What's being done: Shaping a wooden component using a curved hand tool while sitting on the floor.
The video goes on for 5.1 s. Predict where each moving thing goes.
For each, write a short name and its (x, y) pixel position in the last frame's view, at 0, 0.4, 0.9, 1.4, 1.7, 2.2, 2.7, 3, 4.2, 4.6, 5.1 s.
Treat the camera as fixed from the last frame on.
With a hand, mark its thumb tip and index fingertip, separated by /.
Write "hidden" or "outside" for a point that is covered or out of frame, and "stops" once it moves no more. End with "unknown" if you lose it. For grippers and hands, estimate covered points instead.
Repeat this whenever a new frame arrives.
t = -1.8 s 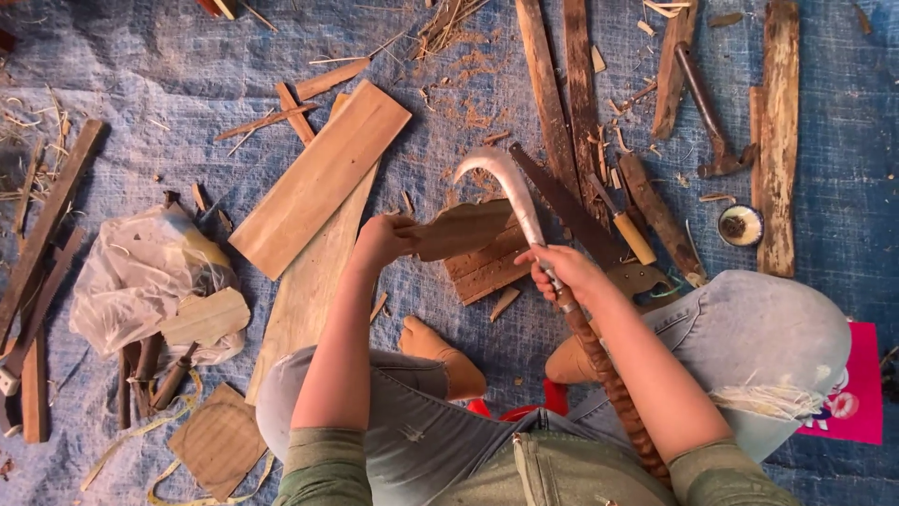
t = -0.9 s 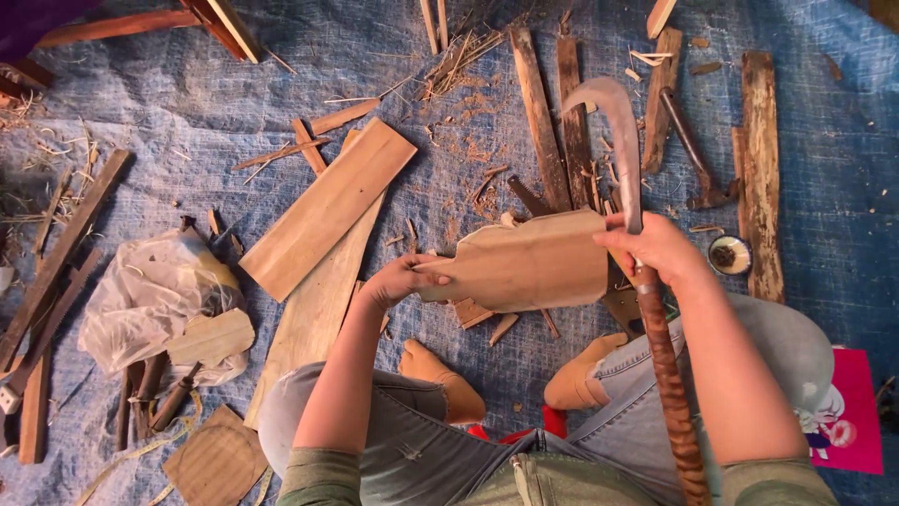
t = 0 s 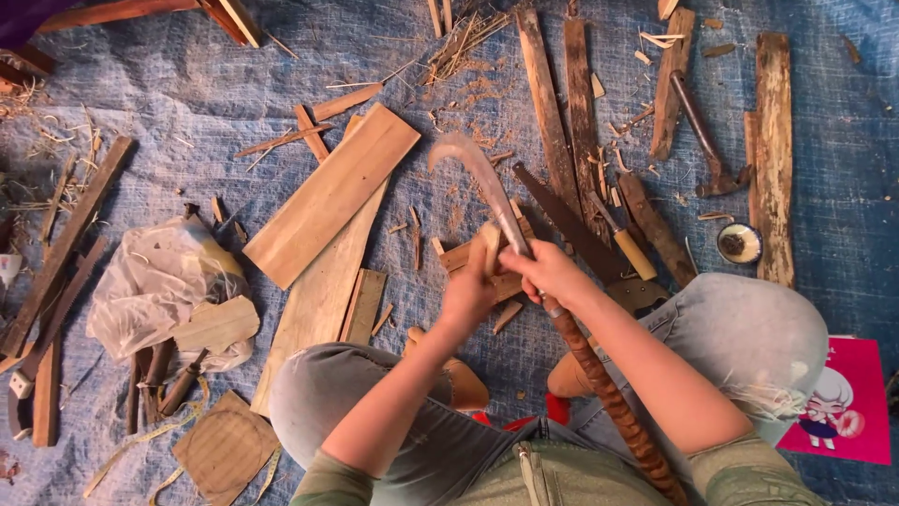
paddle-shaped wooden board: (487, 250) (464, 252) (466, 251) (463, 247) (461, 245) (536, 222) (544, 223) (537, 231) (470, 220) (469, 231) (456, 269)
curved billhook with long wooden handle: (549, 299) (564, 310) (552, 321) (552, 321) (552, 319) (684, 268) (649, 257) (642, 255) (559, 334) (565, 330) (552, 345)
left hand: (490, 282)/(481, 237) (437, 255)/(436, 237) (440, 253)/(439, 239) (438, 252)/(440, 238) (436, 251)/(437, 237) (465, 248)/(471, 235) (526, 305)/(537, 297) (427, 251)/(465, 243) (441, 259)/(434, 255) (445, 269)/(442, 268) (415, 286)/(402, 302)
right hand: (505, 257)/(512, 265) (532, 262)/(527, 275) (523, 280)/(532, 271) (525, 282)/(533, 277) (520, 280)/(530, 287) (659, 201)/(659, 189) (610, 204)/(630, 211) (603, 206)/(621, 210) (516, 297)/(517, 276) (523, 278)/(515, 277) (516, 304)/(511, 305)

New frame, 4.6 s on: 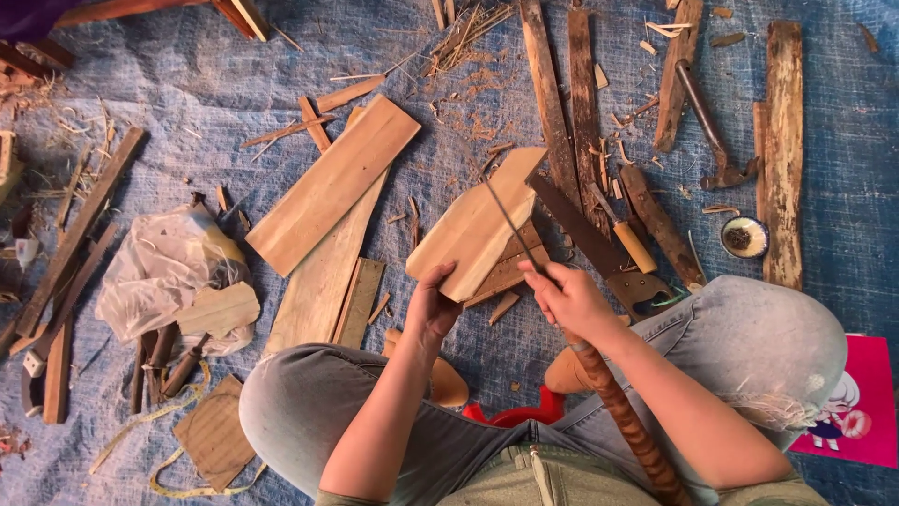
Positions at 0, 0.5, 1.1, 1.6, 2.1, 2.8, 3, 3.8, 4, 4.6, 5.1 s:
paddle-shaped wooden board: (476, 226) (463, 265) (505, 245) (472, 240) (467, 243) stops
curved billhook with long wooden handle: (569, 329) (557, 343) (560, 337) (566, 327) (554, 328) (557, 324) (545, 325) (545, 319) stops
left hand: (451, 264)/(448, 263) (421, 280)/(409, 295) (491, 266)/(436, 225) (451, 232)/(446, 228) (457, 235)/(455, 222) stops
right hand: (528, 275)/(520, 274) (522, 301)/(516, 302) (528, 293)/(523, 293) (531, 279)/(528, 280) (526, 277)/(532, 275) (530, 272)/(535, 267) (516, 281)/(525, 274) (513, 272)/(521, 275) (504, 277)/(514, 287) (508, 263)/(518, 281) (503, 274)/(516, 284)

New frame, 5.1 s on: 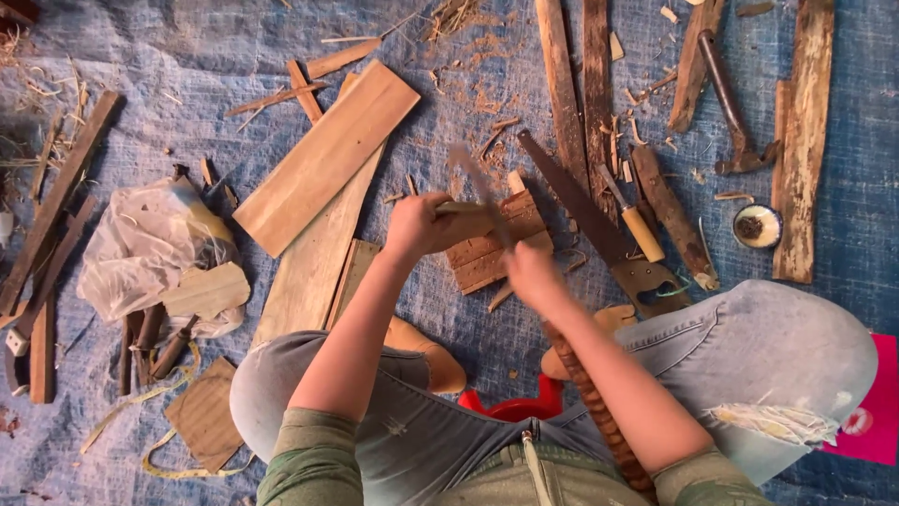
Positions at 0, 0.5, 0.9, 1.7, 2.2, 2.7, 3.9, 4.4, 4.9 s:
paddle-shaped wooden board: (461, 224) (460, 221) (464, 224) (461, 222) (471, 216) (517, 193) (524, 223) (491, 280) (475, 201)
curved billhook with long wooden handle: (539, 302) (538, 303) (542, 298) (537, 306) (565, 297) (621, 282) (618, 282) (576, 320) (618, 313)
left hand: (450, 217)/(449, 207) (450, 217)/(450, 210) (450, 220)/(450, 211) (451, 219)/(451, 208) (455, 219)/(456, 212) (528, 285)/(551, 278) (549, 311)/(572, 301) (493, 237)/(475, 196) (452, 219)/(444, 198)
right hand: (501, 260)/(514, 270) (506, 259)/(517, 251) (511, 247)/(519, 264) (508, 261)/(516, 268) (530, 239)/(524, 251) (578, 224)/(593, 242) (580, 228)/(597, 242) (529, 292)/(544, 304) (590, 252)/(574, 248)

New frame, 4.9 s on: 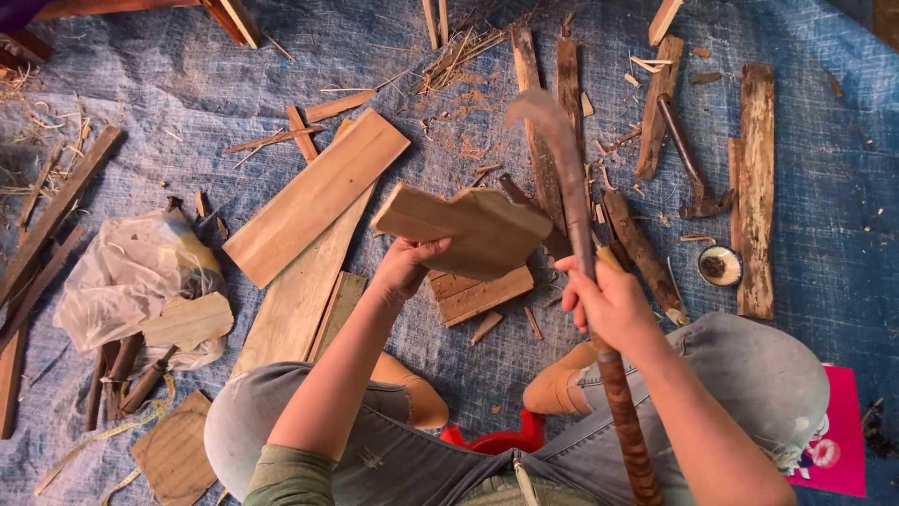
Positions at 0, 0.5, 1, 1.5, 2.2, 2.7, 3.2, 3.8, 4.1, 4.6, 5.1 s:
paddle-shaped wooden board: (466, 229) (452, 231) (456, 245) (445, 263) (447, 264) (448, 260) (463, 268) (485, 276) (487, 282) (485, 276) (484, 254)
curved billhook with long wooden handle: (601, 330) (568, 347) (546, 338) (547, 345) (541, 348) (540, 352) (586, 330) (592, 310) (587, 307) (565, 312) (574, 307)
left hand: (444, 245)/(437, 225) (431, 246)/(424, 229) (450, 261)/(445, 247) (436, 283)/(430, 270) (439, 285)/(432, 272) (438, 283)/(432, 268) (442, 276)/(436, 260) (458, 274)/(455, 250) (466, 282)/(466, 259) (442, 228)/(461, 237) (462, 281)/(457, 257)
right hand: (574, 273)/(560, 270) (539, 299)/(529, 297) (521, 300)/(515, 300) (520, 300)/(513, 301) (515, 303)/(513, 302) (517, 301)/(519, 295) (548, 273)/(551, 271) (551, 273)/(558, 263) (546, 272)/(552, 259) (527, 287)/(535, 274) (541, 263)/(541, 256)

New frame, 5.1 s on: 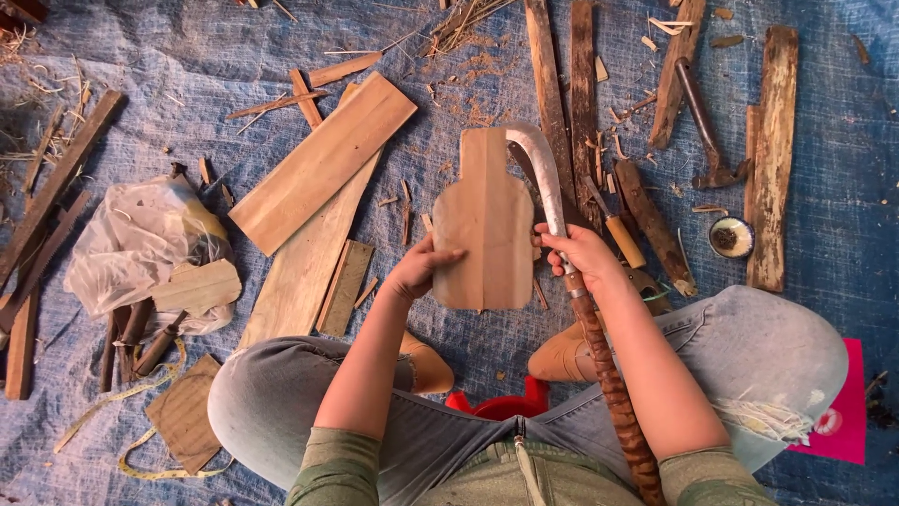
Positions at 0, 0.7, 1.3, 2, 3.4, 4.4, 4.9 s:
paddle-shaped wooden board: (483, 228) (466, 233) (435, 232) (434, 238) (448, 229) (436, 234) (437, 239)
curved billhook with long wooden handle: (575, 281) (573, 299) (543, 313) (525, 327) (557, 312) (523, 320) (515, 319)
left hand: (461, 256)/(456, 231) (437, 240)/(438, 220) (406, 218)/(407, 203) (426, 212)/(427, 203) (442, 200)/(418, 167) (418, 224)/(409, 206) (429, 225)/(419, 220)
right hand: (542, 236)/(542, 230) (547, 246)/(538, 242) (510, 264)/(502, 262) (489, 285)/(482, 291) (531, 263)/(519, 261) (496, 278)/(496, 280) (488, 275)/(493, 272)

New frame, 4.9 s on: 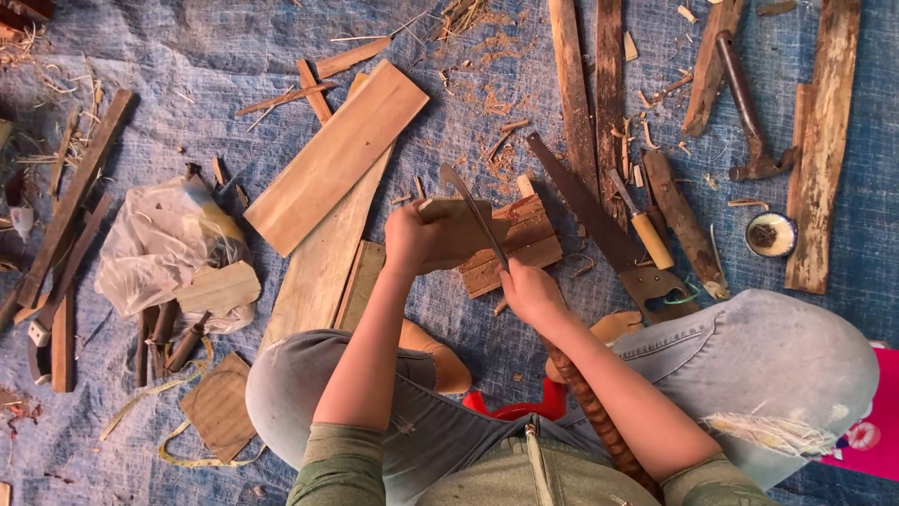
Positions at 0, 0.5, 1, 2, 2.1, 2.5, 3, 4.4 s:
curved billhook with long wooden handle: (532, 316) (530, 310) (529, 312) (541, 308) (529, 309) (546, 307) (552, 302) (534, 312)
right hand: (505, 272)/(511, 267) (499, 270)/(509, 283) (496, 273)/(509, 284) (497, 258)/(514, 275) (496, 269)/(505, 279) (507, 256)/(517, 271) (521, 249)/(513, 257) (501, 272)/(512, 281)

